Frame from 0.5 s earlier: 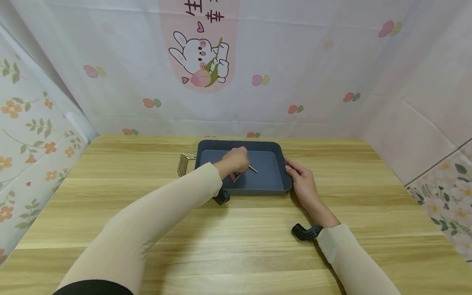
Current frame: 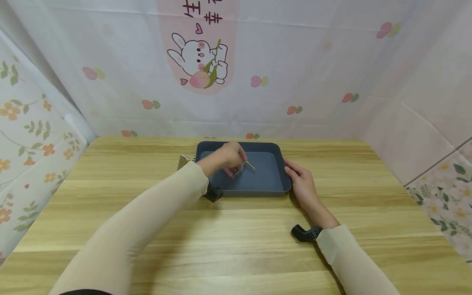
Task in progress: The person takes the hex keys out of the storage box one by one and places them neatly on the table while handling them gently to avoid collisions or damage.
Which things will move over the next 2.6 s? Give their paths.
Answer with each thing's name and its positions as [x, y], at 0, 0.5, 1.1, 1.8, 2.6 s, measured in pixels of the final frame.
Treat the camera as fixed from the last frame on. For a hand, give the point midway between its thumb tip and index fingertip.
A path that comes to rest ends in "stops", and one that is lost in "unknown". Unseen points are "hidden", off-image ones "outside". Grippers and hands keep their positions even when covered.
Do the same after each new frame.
gold L-shaped hex key: [244, 163] [231, 155] [199, 145] [178, 149] [179, 154]
left hand: [246, 165] [235, 156] [202, 145] [181, 150] [180, 156]

